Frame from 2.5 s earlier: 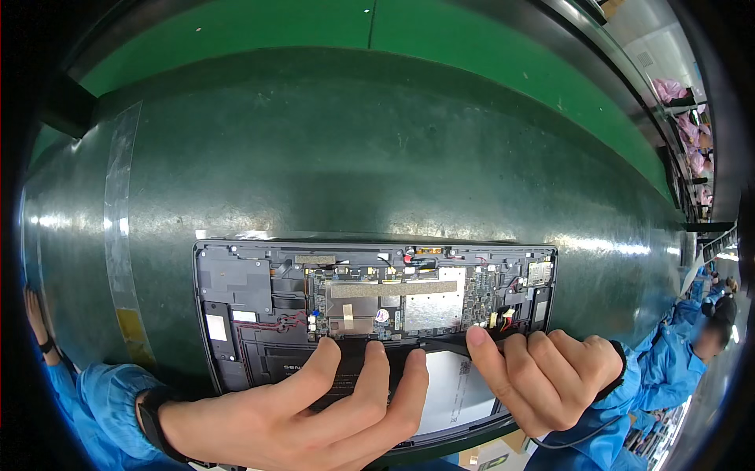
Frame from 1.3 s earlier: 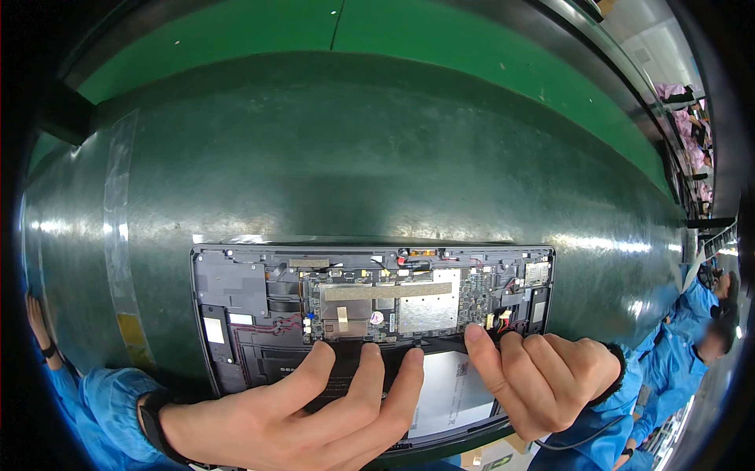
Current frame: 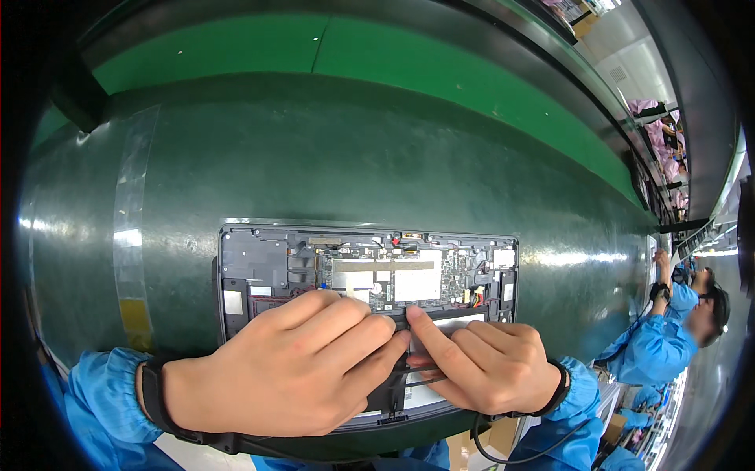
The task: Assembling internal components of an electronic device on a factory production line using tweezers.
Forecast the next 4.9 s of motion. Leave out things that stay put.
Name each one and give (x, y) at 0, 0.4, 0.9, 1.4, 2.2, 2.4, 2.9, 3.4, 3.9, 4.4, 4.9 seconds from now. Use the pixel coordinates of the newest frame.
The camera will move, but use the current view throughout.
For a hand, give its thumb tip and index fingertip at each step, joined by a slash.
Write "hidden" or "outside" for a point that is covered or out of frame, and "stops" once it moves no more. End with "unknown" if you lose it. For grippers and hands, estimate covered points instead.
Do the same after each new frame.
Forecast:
black tweezers: (415, 370) (421, 374) (417, 365) (411, 356) (412, 354) (420, 357) (420, 353) (380, 413) (336, 469) (167, 347) (189, 397)
left hand: (343, 382)/(395, 340) (349, 385)/(403, 340) (352, 379)/(409, 340) (351, 372)/(400, 336) (353, 370)/(400, 337) (350, 371)/(399, 336) (354, 369)/(400, 332) outside/(380, 441) outside (209, 424)/(167, 390) (184, 419)/(158, 400)
right hand: (423, 357)/(415, 311) (425, 369)/(423, 310) (422, 369)/(428, 307) (421, 361)/(415, 303) (413, 361)/(418, 299) (426, 359)/(422, 302) (424, 357)/(421, 296) (419, 461)/(427, 431) outside/(296, 463) (155, 361)/(155, 329) (192, 398)/(183, 376)

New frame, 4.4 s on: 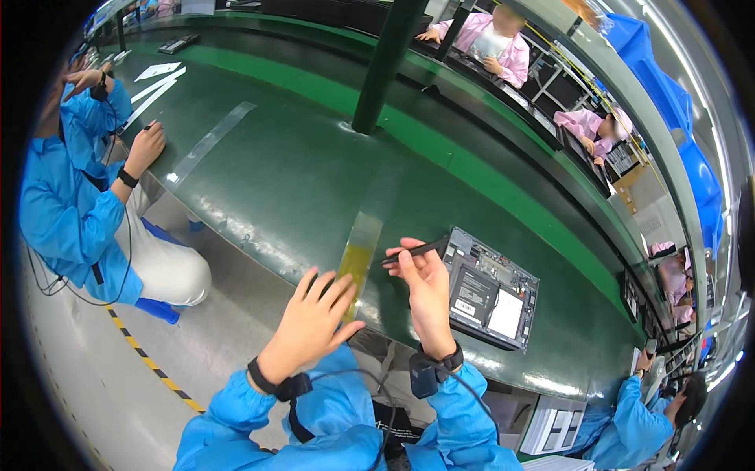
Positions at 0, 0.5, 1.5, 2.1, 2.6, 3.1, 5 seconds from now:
black tweezers: (416, 251) (385, 287) (398, 257) (397, 260) (460, 265) (529, 337) (516, 331)
small yellow tape piece: hidden hidden (357, 270) (358, 274) (409, 266) (507, 315) (501, 303)
left hand: (357, 322)/(355, 284) (361, 303)/(358, 281) (352, 301)/(352, 269) (352, 302)/(353, 268) (357, 280)/(357, 244) (457, 320)/(484, 301) (462, 321)/(463, 316)
right hand: (406, 253)/(403, 244) (373, 294)/(371, 282) (385, 257)/(384, 255) (383, 258)/(383, 256) (452, 259)/(448, 257) (532, 330)/(523, 329) (522, 323)/(510, 322)

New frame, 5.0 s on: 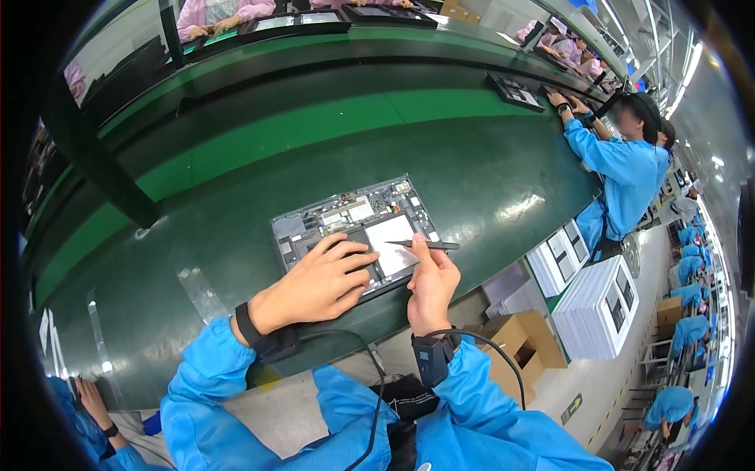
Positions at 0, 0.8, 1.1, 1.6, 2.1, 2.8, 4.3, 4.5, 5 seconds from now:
black tweezers: (425, 245) (417, 247) (416, 246) (424, 245) (423, 247) (460, 283) (479, 211) (447, 178) (408, 181)
small yellow tape piece: hidden hidden hidden hidden hidden hidden (430, 233) (415, 205) (389, 216)
left hand: (360, 292)/(358, 285) (361, 295)/(364, 284) (359, 299)/(361, 287) (359, 302)/(360, 286) (361, 293)/(362, 282) (379, 307)/(385, 296) (371, 253)/(370, 230) (380, 242)/(379, 200) (392, 260)/(397, 222)
right hand: (422, 234)/(412, 241) (409, 239)/(405, 241) (409, 238)/(405, 241) (417, 238)/(416, 236) (411, 243)/(412, 238) (446, 293)/(437, 273) (471, 208)/(461, 205) (445, 174)/(435, 176) (403, 179)/(398, 185)

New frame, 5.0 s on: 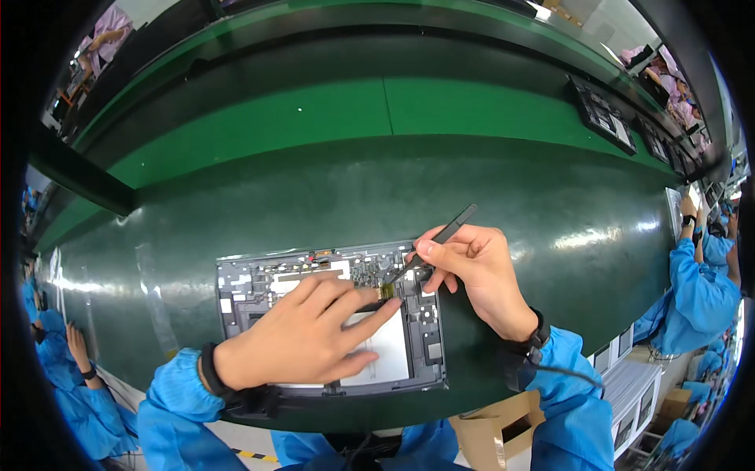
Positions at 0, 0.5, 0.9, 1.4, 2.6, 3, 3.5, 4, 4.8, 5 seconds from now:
black tweezers: (433, 244) (434, 249) (434, 250) (435, 248) (433, 250) (435, 248) (445, 248) (441, 257) stops
left hand: (368, 355)/(393, 307) (373, 377)/(394, 315) stops
right hand: (423, 242)/(417, 245) (424, 249)/(418, 247) (423, 249)/(419, 248) (421, 251)/(415, 248) (421, 254)/(415, 247) (422, 252)/(415, 243) (433, 251)/(425, 240) (422, 267)/(416, 254) (417, 278)/(413, 264) (419, 276)/(412, 263)

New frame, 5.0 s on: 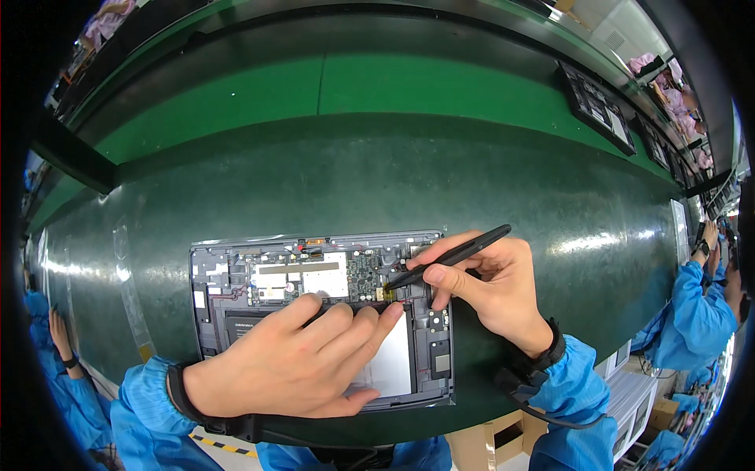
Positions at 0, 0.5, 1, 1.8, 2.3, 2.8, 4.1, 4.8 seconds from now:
open laptop chassis with battery: (322, 313) (322, 313) (322, 313) (322, 313) (296, 317) (115, 260) (91, 298) (71, 329)
open laptop chassis with battery: (596, 108) (596, 108) (596, 108) (596, 108) (596, 108) (596, 108) (556, 89) (416, 274)
black tweezers: (451, 256) (456, 253) (505, 209) (491, 222) (472, 259) (505, 240) hidden hidden
small yellow tape piece: hidden hidden hidden (315, 320) (290, 312) hidden hidden hidden
left hand: (370, 388)/(388, 311) (366, 390)/(391, 324) (348, 332)/(390, 295) (152, 337)/(184, 319) (159, 321)/(183, 317) (103, 326)/(88, 311) (114, 359)/(109, 352) (193, 279)/(187, 235)
right hand: (425, 273)/(418, 257) (433, 265)/(426, 247) (504, 203)/(486, 195) (483, 203)/(463, 218) (471, 245)/(449, 265) (501, 233)/(479, 235) (599, 116)/(596, 120) (512, 306)/(503, 284)

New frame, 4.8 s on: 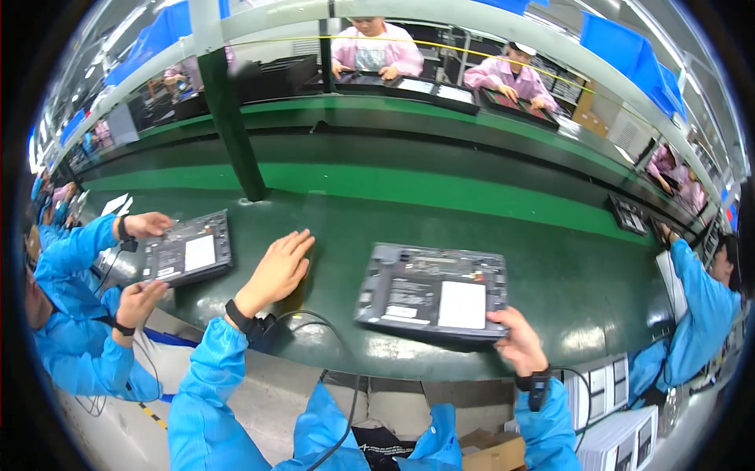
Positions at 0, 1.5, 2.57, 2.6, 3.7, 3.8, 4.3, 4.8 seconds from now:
open laptop chassis with battery: (434, 291) (403, 299) (402, 306) stops
left hand: (304, 263)/(311, 239) (388, 344)/(403, 329) (389, 345)/(403, 331) (390, 344)/(404, 331) (393, 341)/(403, 328) (393, 340)/(402, 329) (396, 337)/(403, 326) (404, 334)/(410, 323)
right hand: (491, 312)/(487, 303) (438, 333)/(438, 328) (437, 329)/(430, 324) (438, 329)/(430, 324) (429, 323)/(428, 320) (431, 323)/(430, 320) (432, 324)/(429, 323) (436, 323)/(436, 320)

